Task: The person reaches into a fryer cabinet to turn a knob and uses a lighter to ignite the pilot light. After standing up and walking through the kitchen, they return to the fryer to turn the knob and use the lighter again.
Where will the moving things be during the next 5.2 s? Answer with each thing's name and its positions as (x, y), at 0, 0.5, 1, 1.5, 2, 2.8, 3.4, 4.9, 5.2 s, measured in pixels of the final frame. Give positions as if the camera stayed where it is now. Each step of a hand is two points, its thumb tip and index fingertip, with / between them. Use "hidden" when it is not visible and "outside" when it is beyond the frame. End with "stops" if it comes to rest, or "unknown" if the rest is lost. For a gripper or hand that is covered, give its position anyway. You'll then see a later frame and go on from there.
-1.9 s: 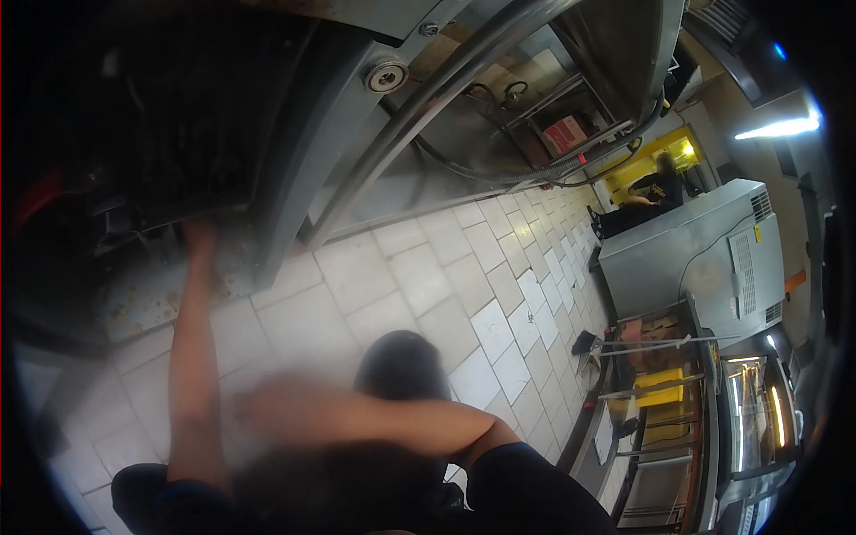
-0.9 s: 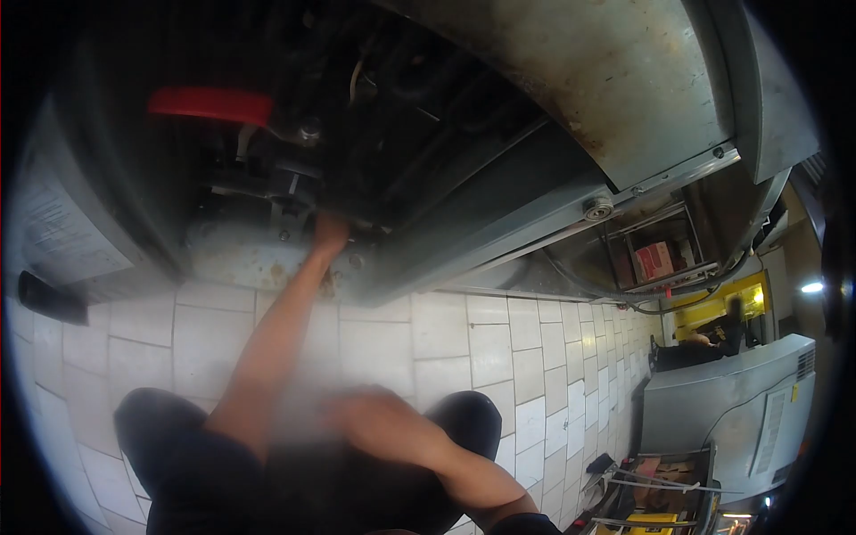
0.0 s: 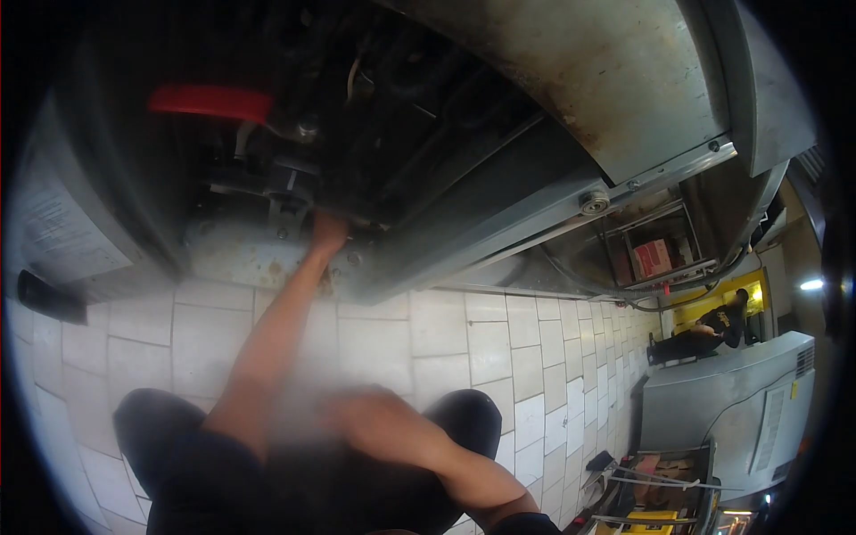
purple lighter: hidden hidden hidden (385, 490) (444, 488) (452, 496) stops
left hand: (342, 215)/(342, 199) (343, 218)/(336, 207) (337, 214)/(324, 203) (347, 215)/(335, 201) (352, 211)/(343, 195) (342, 205)/(334, 191) (344, 196)/(332, 188) (332, 194)/(327, 181) (341, 195)/(326, 188)

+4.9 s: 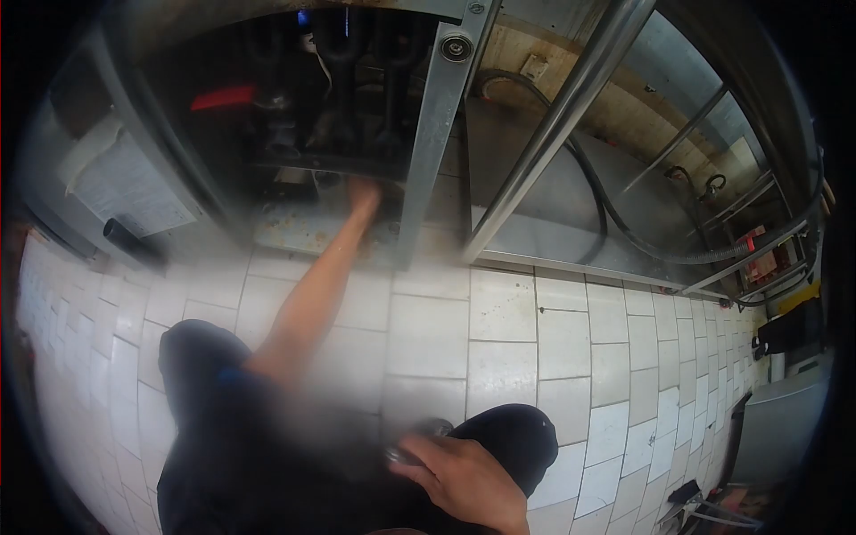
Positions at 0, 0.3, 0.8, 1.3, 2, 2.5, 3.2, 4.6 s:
purple lighter: (400, 456) (399, 456) (401, 460) (400, 463) hidden hidden (398, 461) (385, 438)
left hand: (369, 169)/(367, 160) (374, 167)/(366, 166) (377, 168)/(369, 165) (378, 174)/(371, 168) (374, 174)/(369, 171) (373, 177)/(370, 174) (372, 177)/(370, 173) (57, 150)/(50, 143)

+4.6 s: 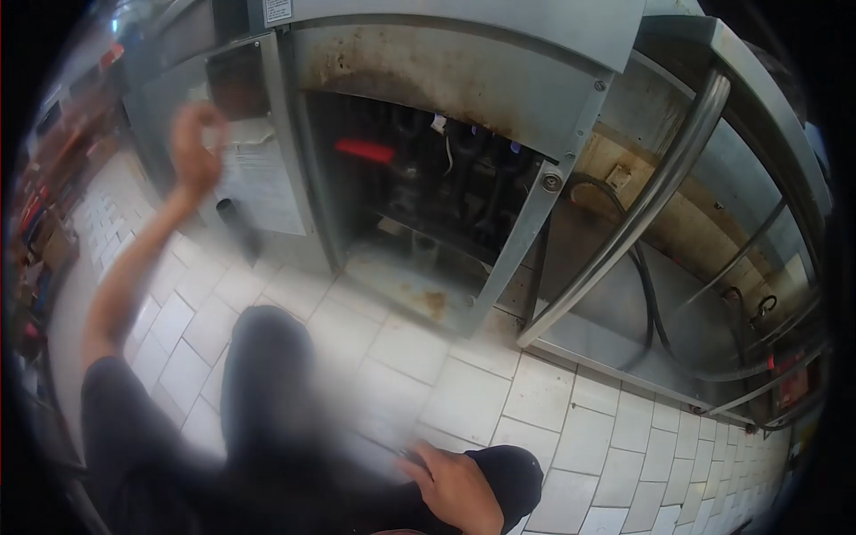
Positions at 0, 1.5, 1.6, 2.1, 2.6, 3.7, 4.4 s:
steel fryer cabinet door: (251, 158) (336, 217) (370, 236) (357, 192) (381, 215) stops
left hand: (220, 125)/(216, 116) (405, 272)/(431, 260) (443, 272)/(465, 257) (492, 166)/(501, 167) unknown

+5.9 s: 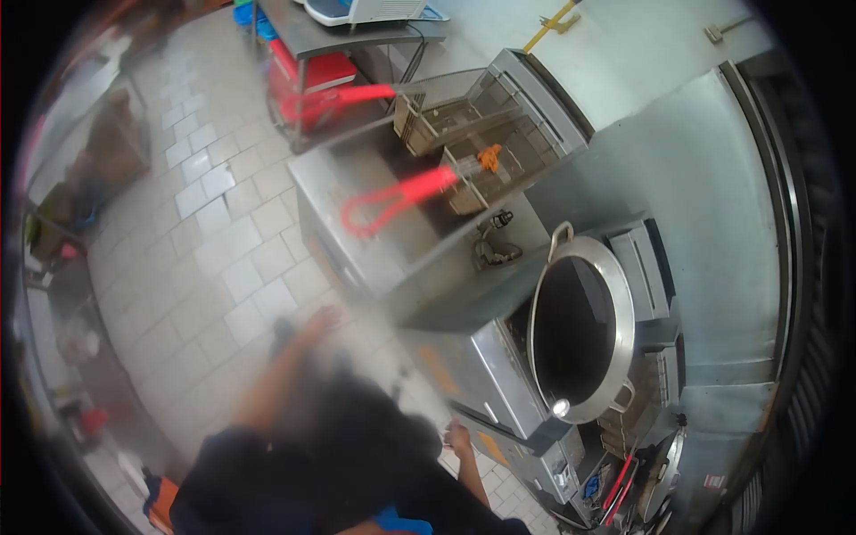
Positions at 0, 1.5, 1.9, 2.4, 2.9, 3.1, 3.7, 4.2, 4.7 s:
purple lighter: (448, 436) hidden hidden hidden hidden hidden hidden (317, 298) (310, 295)
steel fryer cabinet door: (325, 265) (331, 253) (328, 240) (283, 255) (261, 211) (261, 199) (281, 206) stops
left hand: (335, 316)/(336, 310) (354, 280)/(352, 281) (361, 280)/(363, 280) (260, 282)/(249, 277) (220, 209)/(223, 190) (219, 201)/(214, 179) (255, 281)/(258, 285) (343, 265)/(343, 271) (350, 258)/(352, 266)
right hand: (457, 416)/(446, 431) (286, 504)/(266, 505) outside/(270, 530) (338, 530)/(318, 528) (333, 491)/(340, 489) (305, 485)/(308, 489) (293, 356)/(298, 354) (315, 297)/(316, 301) (308, 297)/(311, 298)

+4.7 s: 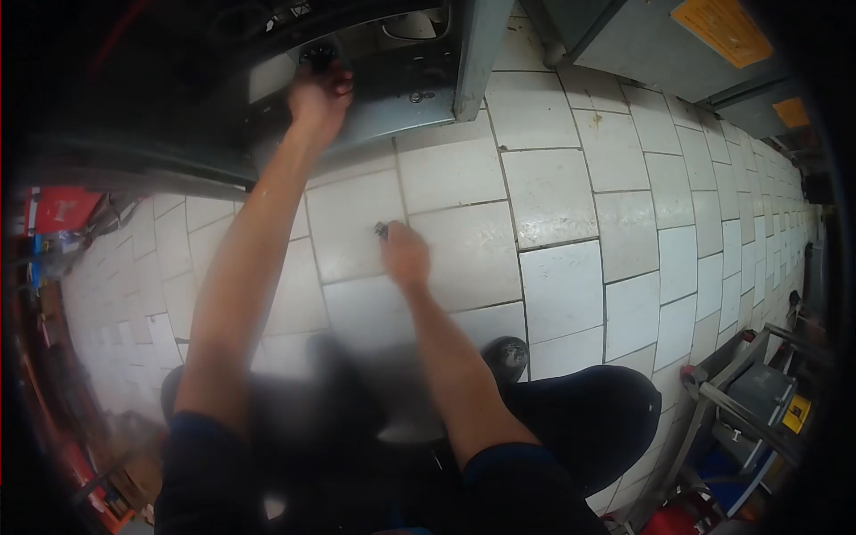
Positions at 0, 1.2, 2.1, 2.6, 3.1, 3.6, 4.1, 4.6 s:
purple lighter: (383, 231) (381, 233) (385, 235) (384, 235) (419, 204) (505, 40) outside outside
left hand: (312, 66)/(339, 64) (317, 59)/(337, 71) (381, 17)/(389, 12) (401, 13)/(397, 19) (373, 26)/(376, 14) (386, 32)/(387, 26) (408, 39)/(404, 27) (410, 37)/(406, 26)
right hand: (385, 239)/(393, 233) (385, 241)/(392, 234) (387, 245)/(397, 237) (389, 244)/(398, 237) (424, 191)/(417, 198) (561, 42)/(478, 39) outside unknown

